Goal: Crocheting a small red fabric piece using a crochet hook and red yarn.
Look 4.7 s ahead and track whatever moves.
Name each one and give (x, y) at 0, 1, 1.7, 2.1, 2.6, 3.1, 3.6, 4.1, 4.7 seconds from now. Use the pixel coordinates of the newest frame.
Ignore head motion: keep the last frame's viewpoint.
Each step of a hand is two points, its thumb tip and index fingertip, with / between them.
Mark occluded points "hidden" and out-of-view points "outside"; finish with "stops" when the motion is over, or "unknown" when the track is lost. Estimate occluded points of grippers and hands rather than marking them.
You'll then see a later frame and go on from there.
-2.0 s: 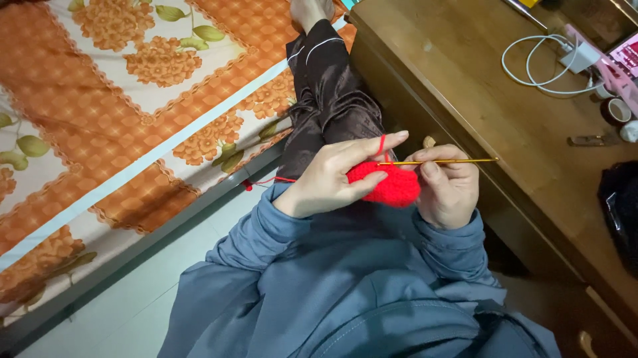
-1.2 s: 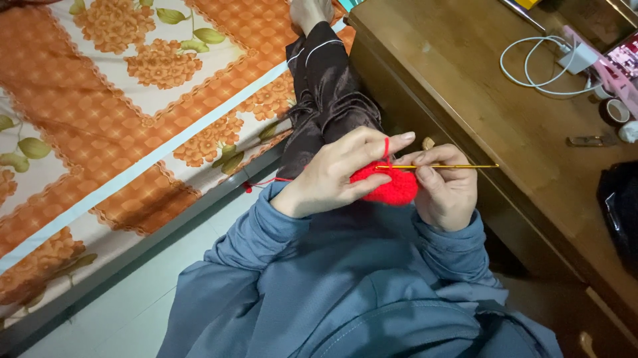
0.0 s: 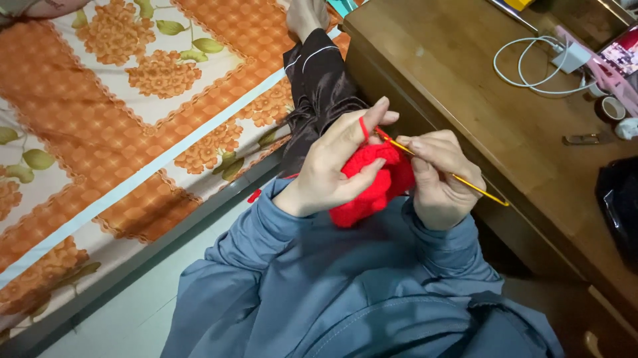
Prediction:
gold crochet hook: (443, 168) (440, 170) (439, 167) (439, 167) (436, 159) (439, 128) (429, 140) (453, 132) (436, 155)
red crocheted piece with yarn: (373, 185) (367, 193) (366, 193) (367, 193) (366, 184) (381, 164) (381, 169) (383, 166) (369, 172)
left hand: (383, 159)/(384, 104) (370, 158)/(375, 118) (366, 161)/(375, 115) (367, 163)/(374, 116) (349, 140)/(366, 105) (397, 164)/(384, 82) (386, 162)/(388, 104) (327, 162)/(366, 106) (316, 153)/(361, 116)
right hand: (410, 153)/(410, 147) (416, 167)/(412, 157) (419, 161)/(415, 151) (418, 164)/(414, 153) (407, 149)/(405, 143) (424, 130)/(417, 123) (409, 144)/(403, 140) (440, 136)/(438, 132) (418, 160)/(416, 155)

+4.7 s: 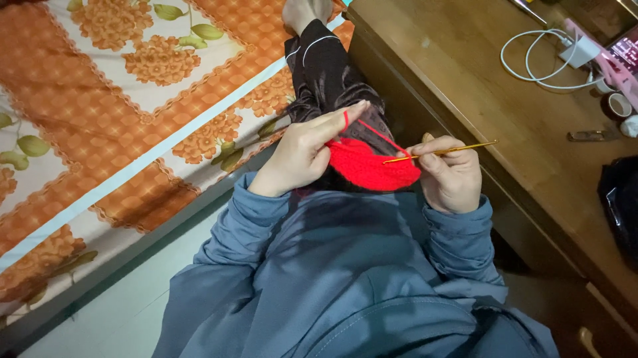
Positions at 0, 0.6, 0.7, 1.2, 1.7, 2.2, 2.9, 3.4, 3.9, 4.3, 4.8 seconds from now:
gold crochet hook: (441, 151) (436, 156) (437, 155) (425, 145) (415, 144) (399, 139) (399, 156) (406, 164) (405, 159) (408, 148) (402, 152)
red crocheted piece with yarn: (372, 167) (372, 177) (372, 176) (364, 165) (364, 167) (355, 157) (356, 175) (356, 182) (356, 180) (362, 175) (355, 176)
left hand: (318, 146)/(366, 109) (390, 164)/(388, 157) (387, 161)/(382, 159) (372, 146)/(369, 145) (369, 145)/(365, 144) (368, 146)/(366, 146) (358, 157)/(354, 156) (356, 162)/(355, 163) (358, 158)/(354, 158) (356, 151)/(354, 152) (352, 153)/(349, 153)
right hand: (422, 155)/(420, 150) (406, 159)/(407, 152) (405, 157)/(406, 150) (391, 158)/(401, 149) (401, 149)/(402, 147) (384, 146)/(387, 143) (382, 160)/(384, 160) (389, 171)/(389, 168) (391, 168)/(392, 166) (404, 161)/(396, 156) (386, 166)/(388, 159)

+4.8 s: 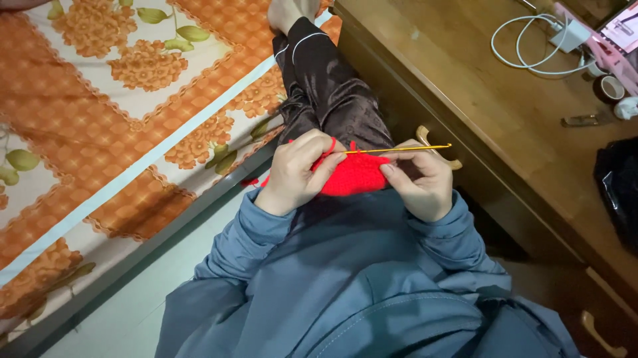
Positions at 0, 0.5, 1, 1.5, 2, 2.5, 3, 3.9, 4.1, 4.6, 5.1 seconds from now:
gold crochet hook: (395, 149) (392, 148) (392, 151) (392, 151) (380, 93) hidden hidden (281, 1) (287, 4) (302, 12) (342, 41)
red crocheted piece with yarn: (349, 175) (350, 175) (350, 176) (349, 176) (346, 136) (340, 64) (320, 58) (316, 98) (312, 93) (322, 105) (342, 125)
left hand: (345, 152)/(342, 153) (343, 152)/(341, 154) (342, 154)/(341, 155) (342, 155)/(341, 156) (331, 103)/(332, 105) outside/(278, 8) outside/(259, 6) (273, 4)/(270, 17) outside/(257, 17) (293, 22)/(291, 39) (317, 70)/(319, 79)
right hand: (380, 164)/(382, 156) (396, 163)/(390, 155) (394, 165)/(391, 156) (392, 168)/(388, 159) (395, 158)/(395, 129) (362, 138)/(382, 87) (358, 143)/(363, 125) (420, 130)/(413, 116) (426, 129)/(417, 119) (424, 126)/(426, 113) (418, 135)/(403, 113)

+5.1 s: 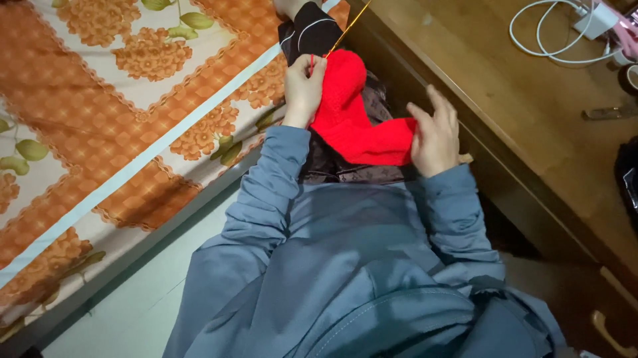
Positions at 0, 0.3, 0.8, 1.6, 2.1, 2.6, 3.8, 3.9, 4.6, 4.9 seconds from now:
gold crochet hook: (348, 28) (342, 27) (319, 36) (377, 70) (438, 106) (440, 137) (444, 132) (444, 133) (450, 171) (435, 171)
red crocheted piece with yarn: (347, 117) (342, 114) (342, 119) (330, 92) (362, 142) (373, 169) (391, 153) (397, 151) (376, 172) (373, 179)
left hand: (321, 59)/(324, 69) (318, 56)/(315, 70) (309, 50)/(309, 63) (275, 14)/(272, 35) (373, 104)/(369, 106) (386, 128)/(406, 99) (401, 147)/(370, 76) (394, 143)/(352, 68) (386, 145)/(394, 108) (379, 146)/(361, 87)
right hand: (427, 128)/(411, 104) (373, 153)/(364, 141) (419, 161)/(410, 140) (426, 183)/(424, 176) (430, 157)/(448, 91) (417, 141)/(413, 134) (430, 130)/(427, 123) (430, 131)/(429, 123) (407, 146)/(413, 142) (396, 147)/(397, 146)

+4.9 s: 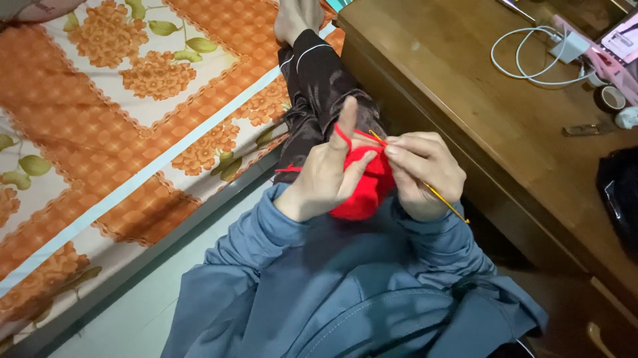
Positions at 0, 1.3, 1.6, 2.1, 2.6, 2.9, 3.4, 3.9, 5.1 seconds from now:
gold crochet hook: (419, 177) (435, 174) (430, 146) (432, 157) (454, 169) (447, 172) (437, 186) (442, 184) (457, 185)
red crocheted piece with yarn: (364, 185) (371, 178) (375, 164) (364, 180) (361, 183) stops
left hand: (368, 155)/(351, 103) (377, 146)/(341, 81) (393, 151)/(392, 130) (384, 148)/(342, 78) (383, 157)/(340, 79) (384, 163)/(343, 79) (389, 162)/(338, 80) (369, 146)/(332, 82) (388, 167)/(347, 85)
right hand: (383, 156)/(385, 155) (402, 160)/(402, 153) (419, 140)/(413, 129) (409, 152)/(409, 138) (409, 160)/(408, 155) (402, 163)/(402, 159) (394, 159)/(395, 157) (403, 164)/(399, 164) (414, 169)/(411, 167)

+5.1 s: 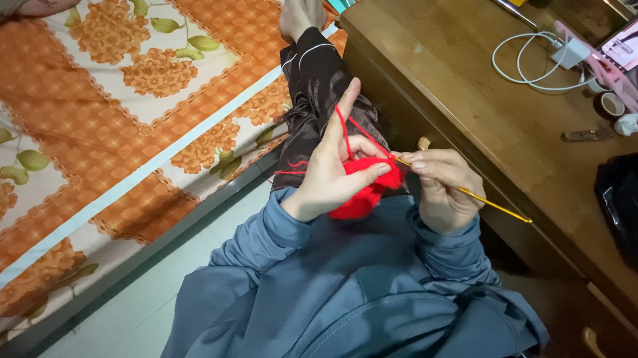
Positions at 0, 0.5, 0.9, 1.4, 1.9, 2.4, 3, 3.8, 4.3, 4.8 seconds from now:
gold crochet hook: (461, 189) (438, 200) (446, 190) (442, 181) (443, 177) (437, 181) (407, 190) (413, 184) (418, 181) (418, 147)
red crocheted piece with yarn: (365, 189) (367, 192) (369, 190) (371, 188) (362, 183) (360, 184) (353, 189) (364, 188) (363, 186) (368, 170)
left hand: (392, 170)/(353, 87) (391, 169)/(351, 88) (391, 165)/(347, 82) (390, 172)/(335, 97) (362, 156)/(345, 178) (345, 161)/(352, 175) (325, 151)/(337, 177) (372, 154)/(343, 101) (373, 149)/(346, 91) (374, 149)/(358, 117)
right hand: (418, 172)/(414, 170) (402, 176)/(401, 175) (411, 170)/(407, 170) (408, 164)/(402, 160) (411, 162)/(406, 156) (402, 163)/(398, 160) (371, 166)/(373, 167) (383, 160)/(385, 158) (389, 163)/(392, 162) (413, 142)/(406, 131)

